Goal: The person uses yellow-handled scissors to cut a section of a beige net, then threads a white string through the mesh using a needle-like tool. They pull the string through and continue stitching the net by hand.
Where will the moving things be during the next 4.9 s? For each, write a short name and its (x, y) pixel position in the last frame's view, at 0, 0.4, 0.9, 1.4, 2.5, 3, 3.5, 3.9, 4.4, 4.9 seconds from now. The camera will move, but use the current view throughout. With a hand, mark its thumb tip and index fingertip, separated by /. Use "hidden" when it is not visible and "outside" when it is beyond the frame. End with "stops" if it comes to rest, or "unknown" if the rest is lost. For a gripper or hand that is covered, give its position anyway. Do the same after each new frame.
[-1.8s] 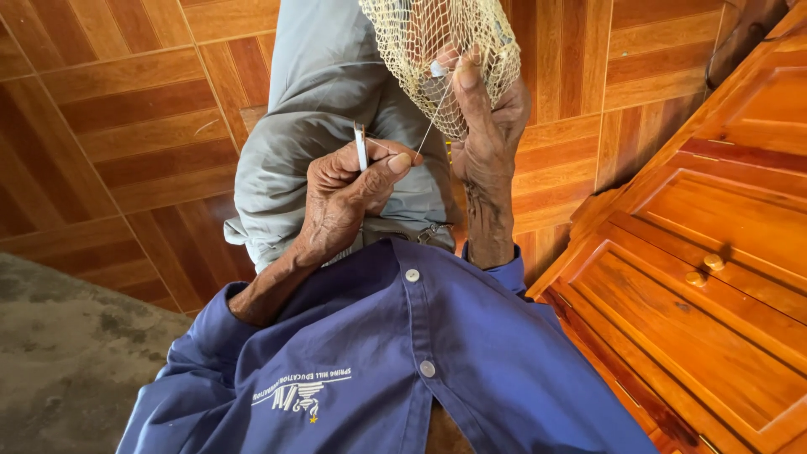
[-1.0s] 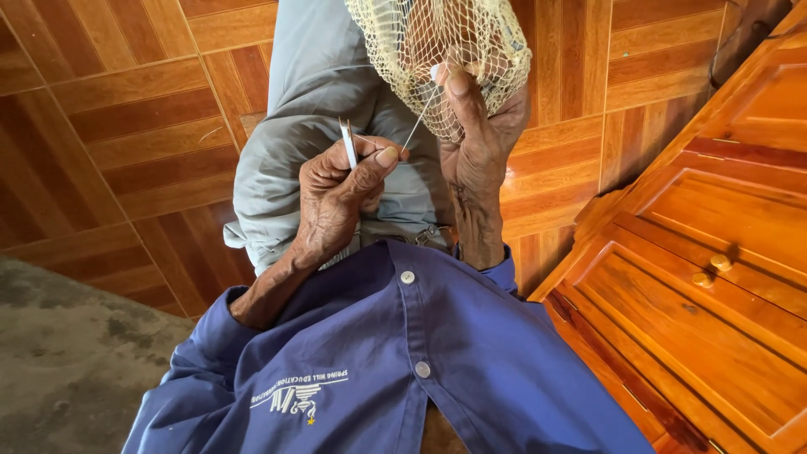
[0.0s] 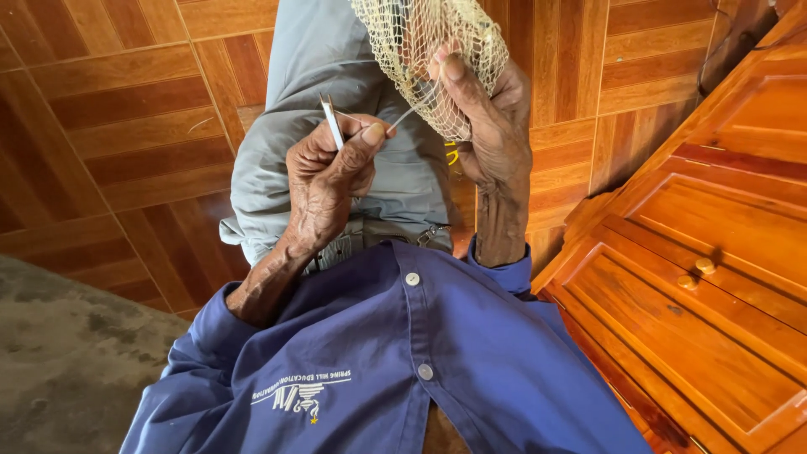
netting needle wound with white string: (339, 144) (328, 132) (330, 132) (329, 132) (325, 127) (327, 128) (330, 127) (337, 127) (325, 109) (285, 145)
left hand: (372, 137)/(383, 136) (362, 124)/(370, 123) (362, 125)/(371, 124) (360, 124)/(370, 127) (358, 117)/(368, 118) (358, 117)/(367, 118) (363, 119)/(370, 122) (370, 121)/(378, 121) (330, 116)/(361, 107) (307, 174)/(306, 144)
right hand: (454, 80)/(459, 63) (456, 94)/(467, 67) (460, 86)/(484, 78) (436, 103)/(436, 68) (447, 87)/(452, 63) (459, 80)/(453, 65) (471, 89)/(472, 92) (465, 81)/(460, 65) (463, 85)/(465, 86) (465, 92)/(483, 107)

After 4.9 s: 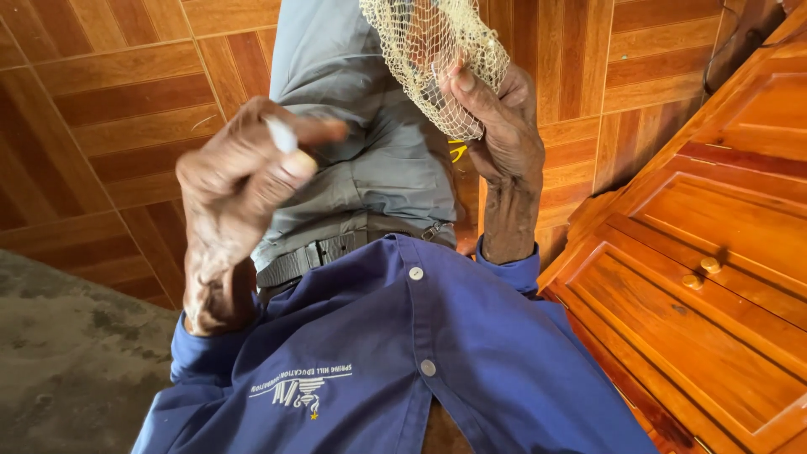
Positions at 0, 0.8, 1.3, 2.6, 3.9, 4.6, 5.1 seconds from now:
beige mesh net: (436, 55) (441, 55) (441, 57) (446, 60) (445, 59) (449, 61) (454, 63)
netting needle wound with white string: (284, 139) (340, 92) (330, 92) (349, 94) (342, 61) (353, 60) (359, 59)
left hand: (307, 168)/(306, 137) (375, 100)/(375, 68) (333, 91)/(344, 71) (347, 103)/(347, 77) (305, 68)/(314, 36) (312, 62)/(323, 34) (319, 63)/(329, 33)
right hand: (466, 86)/(483, 101) (469, 87)/(483, 89) (470, 86)/(473, 75) (471, 86)/(494, 87) (469, 87)/(490, 92) (469, 86)/(473, 68) (478, 91)/(477, 67)

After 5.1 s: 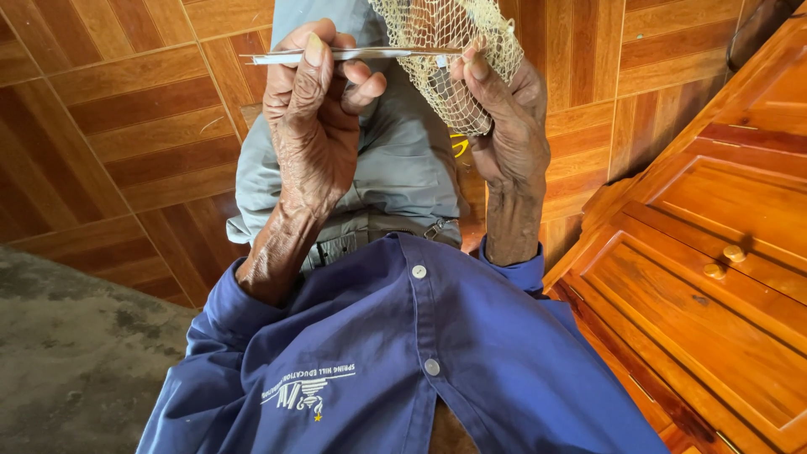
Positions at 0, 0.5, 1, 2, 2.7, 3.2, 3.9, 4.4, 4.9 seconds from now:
beige mesh net: (451, 54) (452, 55) (451, 49) (470, 109) hidden hidden (457, 38) (452, 45) (455, 47)
netting needle wound with white string: (352, 53) (362, 49) (436, 53) (535, 44) (566, 67) (597, 89) (438, 160) (403, 97) (376, 88)
left hand: (310, 59)/(320, 28) (317, 50)/(330, 21) (395, 50)/(412, 35) (503, 83)/(502, 80) (523, 66)/(578, 55) (529, 107)/(635, 81) (452, 168)/(474, 142) (345, 146)/(329, 105) (340, 140)/(344, 103)
right hand: (477, 83)/(475, 57) (474, 82)/(476, 58) (475, 75)/(467, 66) (492, 77)/(501, 60) (482, 91)/(492, 80) (480, 101)/(496, 69) (489, 78)/(501, 95) (480, 75)/(496, 81) (480, 72)/(473, 50)

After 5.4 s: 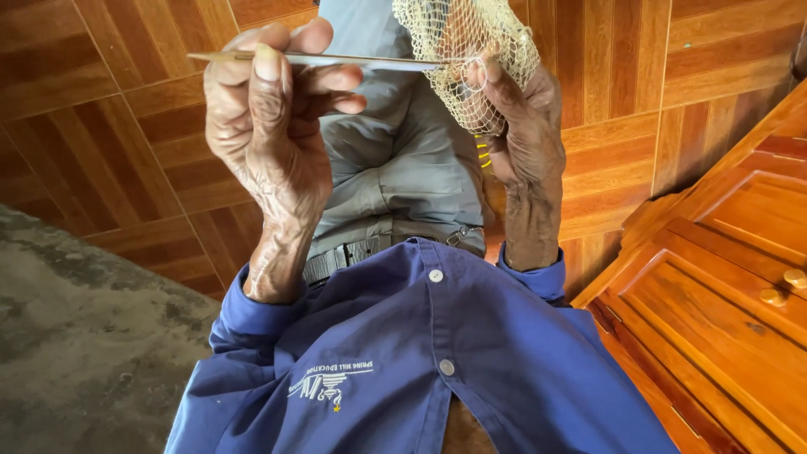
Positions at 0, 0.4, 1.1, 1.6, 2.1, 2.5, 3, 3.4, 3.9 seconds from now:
netting needle wound with white string: (322, 61) (325, 49) (335, 39) (360, 45) (359, 59) (339, 74) (354, 79) (348, 80) (332, 77)
left hand: (260, 70)/(271, 42) (263, 60)/(272, 32) (261, 53)/(281, 25) (299, 56)/(321, 34) (286, 55)/(313, 37) (279, 64)/(300, 51) (296, 74)/(329, 37) (295, 76)/(323, 39) (274, 74)/(300, 37)
right hand: (493, 84)/(494, 53) (495, 89)/(499, 81) (502, 92)/(531, 100) (500, 90)/(528, 100) (490, 92)/(500, 89) (492, 88)/(491, 64) (503, 91)/(522, 98) stops

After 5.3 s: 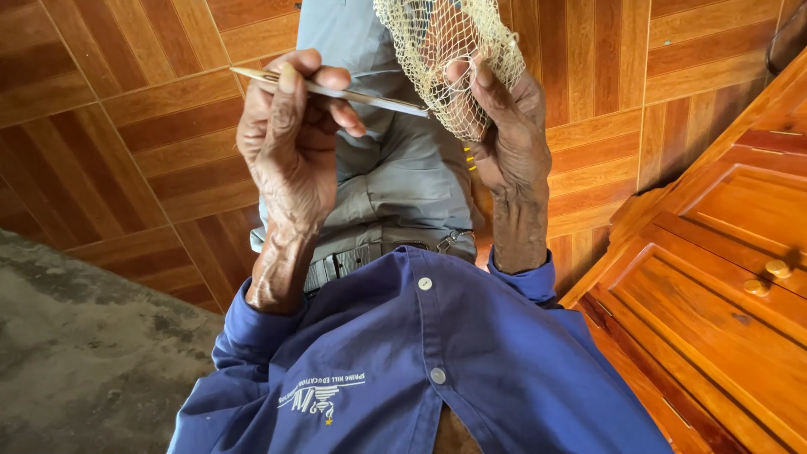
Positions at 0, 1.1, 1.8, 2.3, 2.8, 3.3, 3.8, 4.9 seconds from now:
netting needle wound with white string: (332, 91) (337, 109) (289, 116) (282, 93) (275, 69) (267, 41) (240, 39) (221, 26)
left hand: (283, 84)/(306, 58) (296, 74)/(321, 54) (284, 112)/(310, 87) (413, 145)/(434, 130) (401, 129)/(421, 93) (279, 45)/(263, 12) outside/(261, 2) outside
right hand: (487, 91)/(480, 73) (485, 89)/(489, 101) (487, 85)/(473, 66) (483, 90)/(464, 72) (479, 90)/(471, 73) (479, 84)/(470, 70) (479, 82)/(469, 64) (480, 86)/(483, 106)

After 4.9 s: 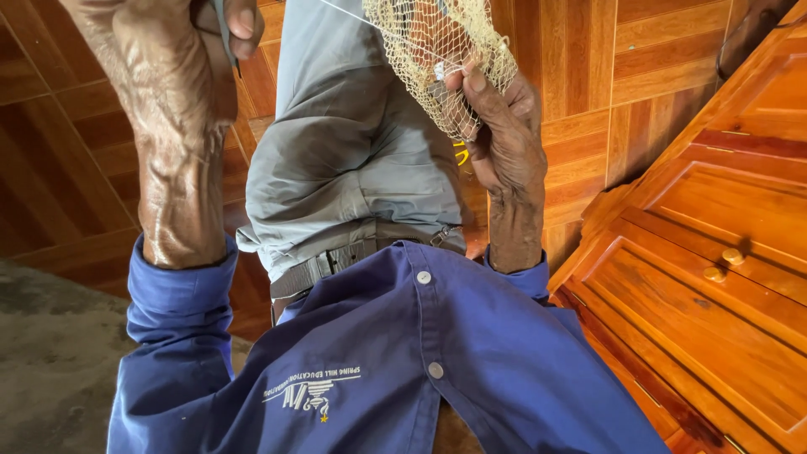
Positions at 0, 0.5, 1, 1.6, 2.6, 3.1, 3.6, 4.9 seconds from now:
netting needle wound with white string: (221, 15) (226, 11) (216, 29) (407, 165) (364, 153) (373, 164) (362, 150) (351, 163)
left hand: outside outside outside/(220, 9) (399, 182)/(410, 169) (404, 162)/(400, 140) (418, 165)/(416, 155) (413, 145)/(411, 141) (409, 173)/(408, 161)
right hand: (481, 84)/(482, 104) (483, 83)/(475, 64) (491, 88)/(507, 110) (479, 94)/(503, 106) (472, 86)/(468, 76) (477, 93)/(500, 109) (474, 89)/(477, 82) (483, 91)/(512, 96)

